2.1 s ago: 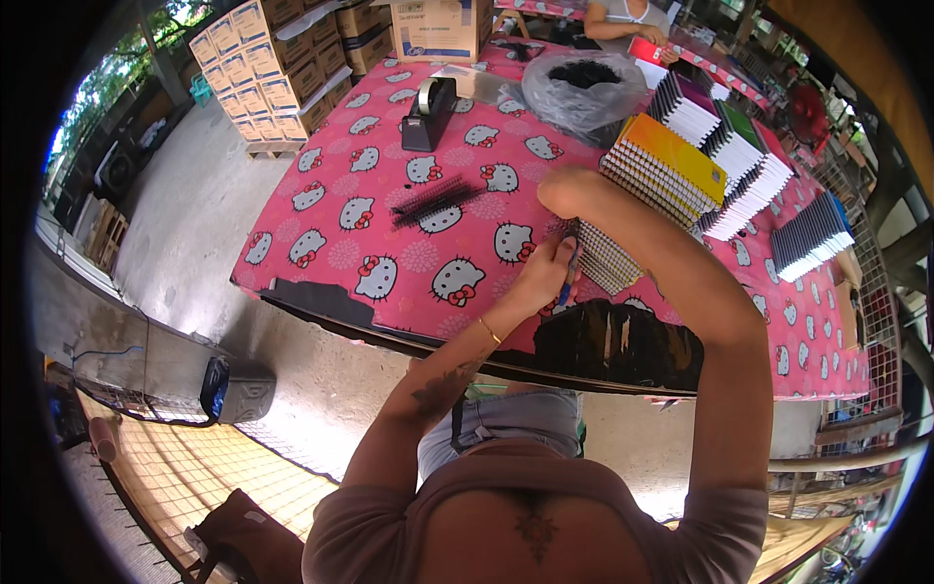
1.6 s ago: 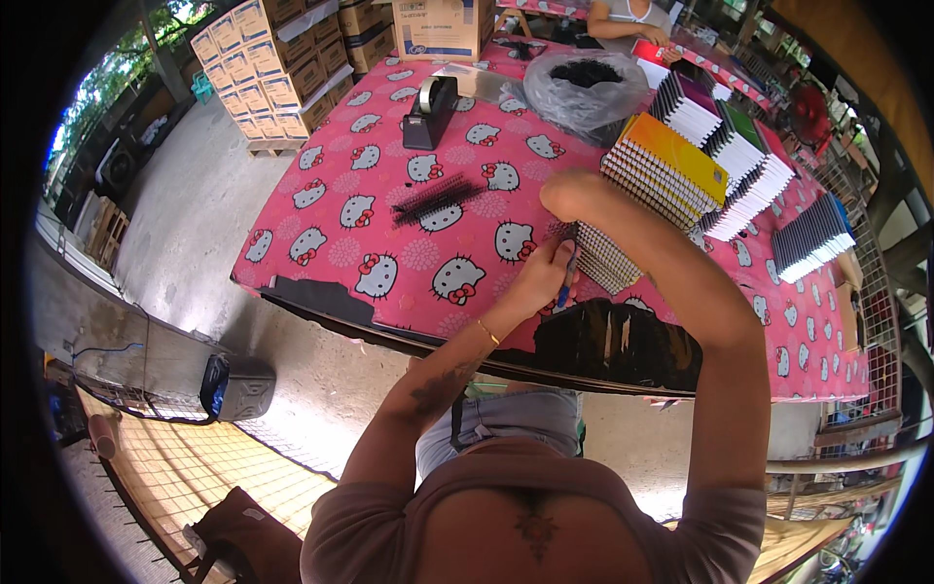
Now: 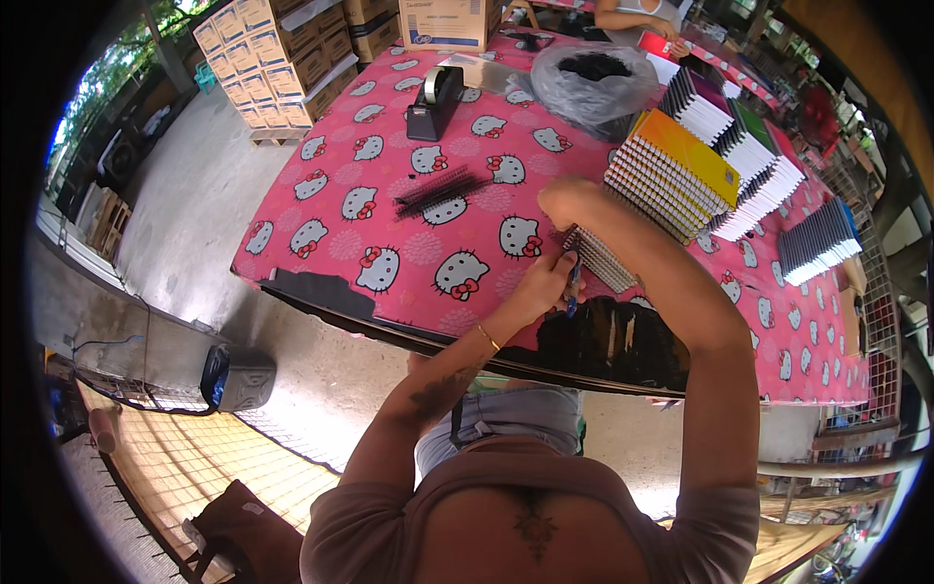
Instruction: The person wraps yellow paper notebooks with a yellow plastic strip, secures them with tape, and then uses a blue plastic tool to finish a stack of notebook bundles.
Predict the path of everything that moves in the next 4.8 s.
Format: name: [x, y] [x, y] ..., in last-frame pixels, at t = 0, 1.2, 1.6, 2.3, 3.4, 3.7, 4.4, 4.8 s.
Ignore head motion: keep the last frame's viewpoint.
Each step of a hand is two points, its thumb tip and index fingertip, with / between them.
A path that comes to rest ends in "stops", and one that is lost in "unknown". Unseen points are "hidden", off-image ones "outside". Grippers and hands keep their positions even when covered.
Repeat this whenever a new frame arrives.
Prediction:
blue-handled cutting pliers: [574, 280] [564, 277] [566, 279] [560, 281] [562, 275] [533, 271] [467, 277] [467, 277]
small clump of black coil offcuts: hidden hidden hidden hidden hidden hidden [501, 237] [499, 206]
left hand: [573, 250]/[576, 265] [563, 246]/[568, 262] [563, 250]/[568, 267] [560, 254]/[564, 269] [557, 247]/[565, 266] [539, 275]/[530, 267] [438, 160]/[431, 137] [471, 186]/[496, 188]
right hand: [569, 222]/[562, 214] [568, 228]/[559, 216] [565, 231]/[558, 220] [561, 233]/[554, 224] [549, 234]/[543, 227] [521, 224]/[518, 214] [508, 218]/[493, 219] [488, 194]/[493, 183]

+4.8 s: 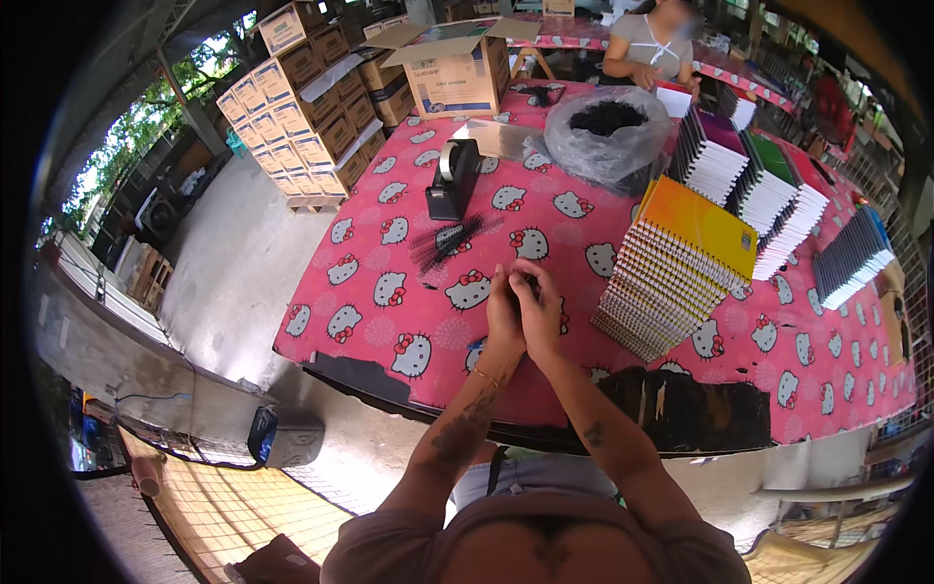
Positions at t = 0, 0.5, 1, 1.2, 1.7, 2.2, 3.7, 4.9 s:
blue-handled cutting pliers: [476, 355] [476, 355] [476, 355] [505, 360] [607, 307] [625, 294] [615, 299] [601, 292]
small clump of black coil offcuts: [525, 288] [536, 217] hidden hidden hidden hidden hidden hidden
left hand: [497, 269]/[522, 269] [512, 192]/[540, 199] [549, 177]/[551, 175] [518, 331]/[515, 302] [577, 291]/[595, 275] [615, 274]/[617, 258] [584, 288]/[607, 283] [603, 293]/[597, 266]
right hand: [512, 279]/[517, 266] [561, 281]/[562, 267] [569, 277]/[562, 270] [535, 292]/[530, 280] [659, 240]/[643, 196] [657, 239]/[641, 203] [661, 262]/[640, 206] [665, 262]/[641, 208]

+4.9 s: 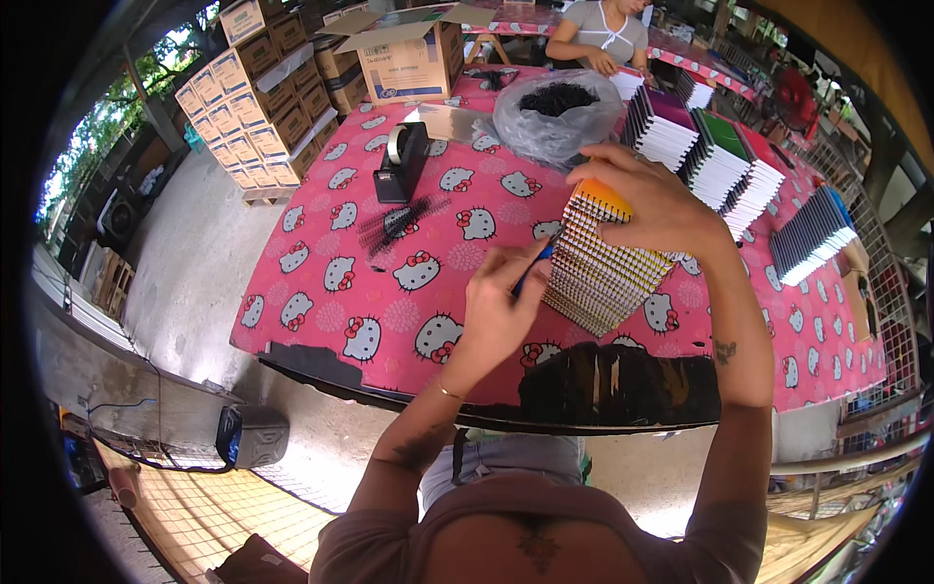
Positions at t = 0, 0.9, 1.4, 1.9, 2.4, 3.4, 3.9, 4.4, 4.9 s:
blue-handled cutting pliers: [539, 263] [540, 277] [540, 276] [542, 293] [537, 286] [535, 287] [541, 299] stops
left hand: [543, 266]/[538, 239] [546, 279]/[533, 257] [544, 285]/[531, 263] [522, 279]/[543, 281] [536, 287]/[533, 271] [535, 291]/[533, 278] [523, 285]/[542, 288] [522, 284]/[544, 287] [523, 293]/[542, 295]

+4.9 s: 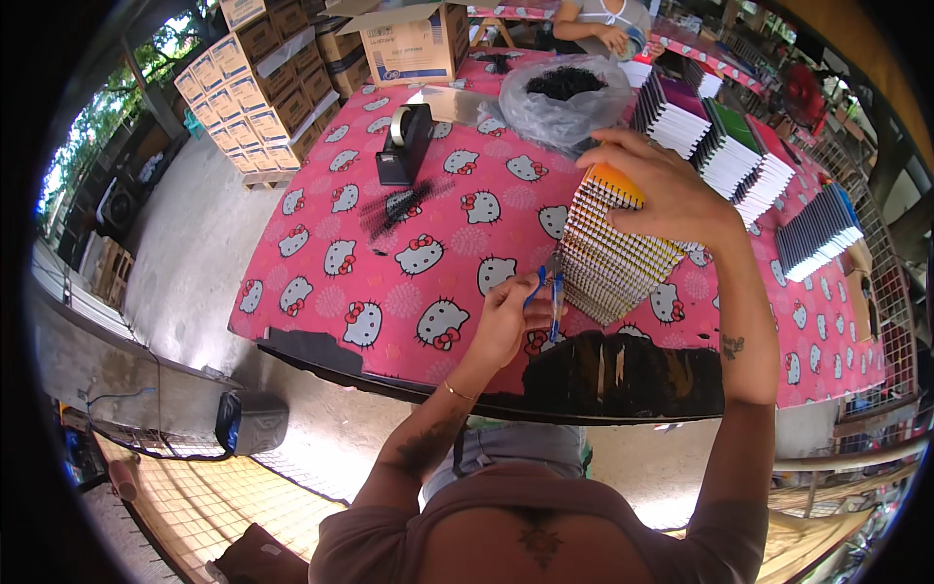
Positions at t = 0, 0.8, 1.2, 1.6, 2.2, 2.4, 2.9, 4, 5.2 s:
blue-handled cutting pliers: [550, 289] [545, 283] [543, 299] [540, 299] [545, 301] [537, 292] [540, 291] [536, 312] [533, 312]
left hand: [529, 279]/[548, 281] [541, 287]/[539, 280] [532, 285]/[536, 281] [533, 279]/[543, 281] [528, 285]/[544, 289] [537, 294]/[534, 290] [543, 297]/[534, 276] [527, 296]/[536, 300] [528, 296]/[534, 305]

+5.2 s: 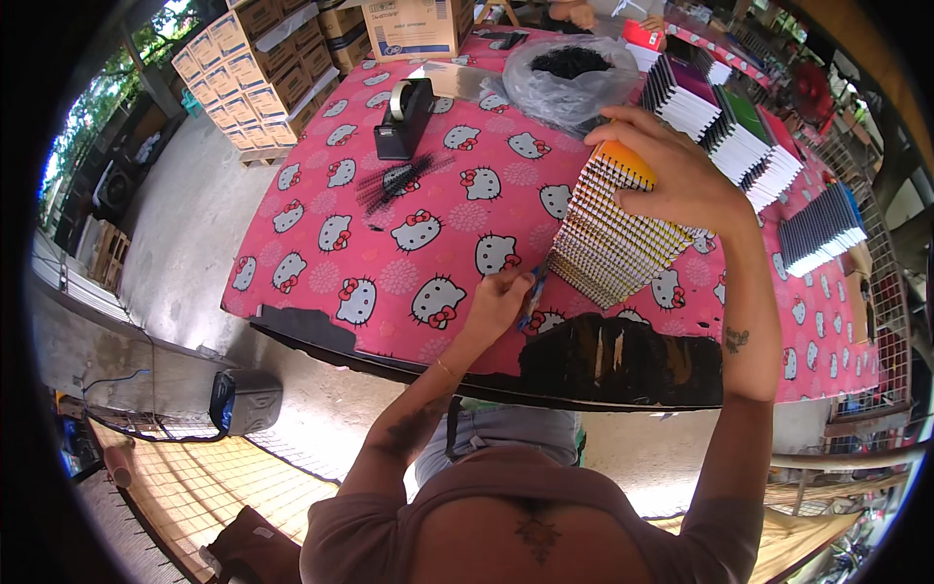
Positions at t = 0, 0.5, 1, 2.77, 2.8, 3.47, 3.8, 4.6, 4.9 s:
left hand: [528, 275]/[534, 284] [534, 281]/[535, 276] [531, 282]/[533, 278] [522, 271]/[530, 285] [521, 269]/[530, 285] [519, 266]/[527, 278] [531, 278]/[526, 262] [529, 278]/[522, 277] [522, 271]/[526, 286]

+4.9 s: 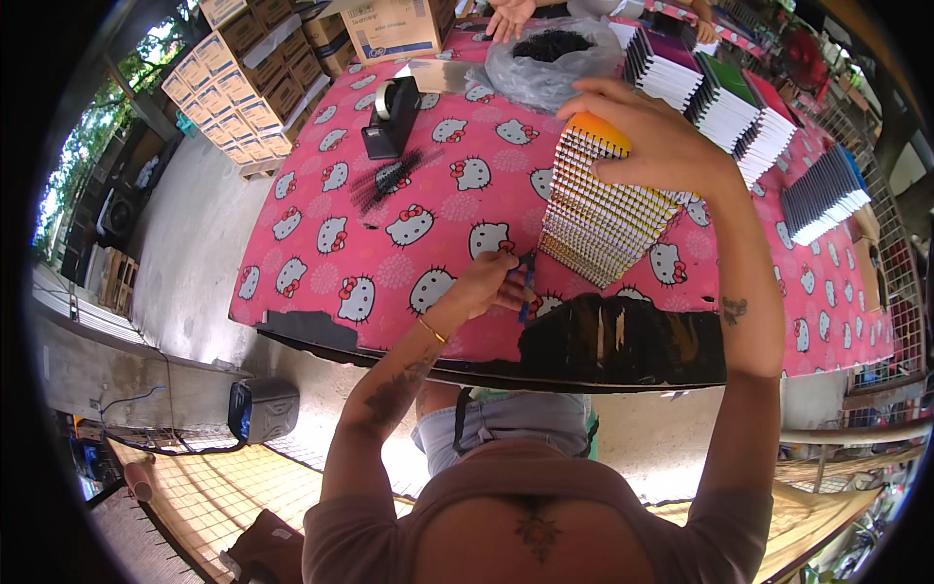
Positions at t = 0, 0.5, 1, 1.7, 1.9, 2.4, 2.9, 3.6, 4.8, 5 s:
blue-handled cutting pliers: [527, 279] [522, 276] [522, 277] [527, 272] [532, 261] [490, 301] [490, 301] [490, 301] [521, 293] [500, 300]
stack of yellow spiral notebooks: [601, 204] [601, 204] [601, 204] [601, 204] [601, 204] [601, 198] [605, 198] [618, 227] [624, 190] [619, 193]
bundle of long black spiral coils: [391, 177] [391, 177] [391, 177] [391, 177] [391, 177] [394, 168] [432, 85] [469, 57] [432, 74] [432, 74]
left hand: [517, 257]/[523, 271] [515, 256]/[521, 268] [515, 256]/[520, 268] [522, 271]/[516, 264] [530, 278]/[525, 268] [439, 200]/[426, 169] [434, 106]/[429, 105] [479, 75]/[464, 66] [528, 320]/[526, 280] [542, 314]/[529, 273]
right hand: [606, 172]/[569, 117] [606, 167]/[572, 114] [605, 167]/[571, 113] [603, 168]/[567, 113] [606, 171]/[573, 116] [606, 173]/[577, 119] [600, 180]/[570, 125] [623, 217]/[584, 157] [652, 85]/[615, 58] [775, 68]/[744, 41]

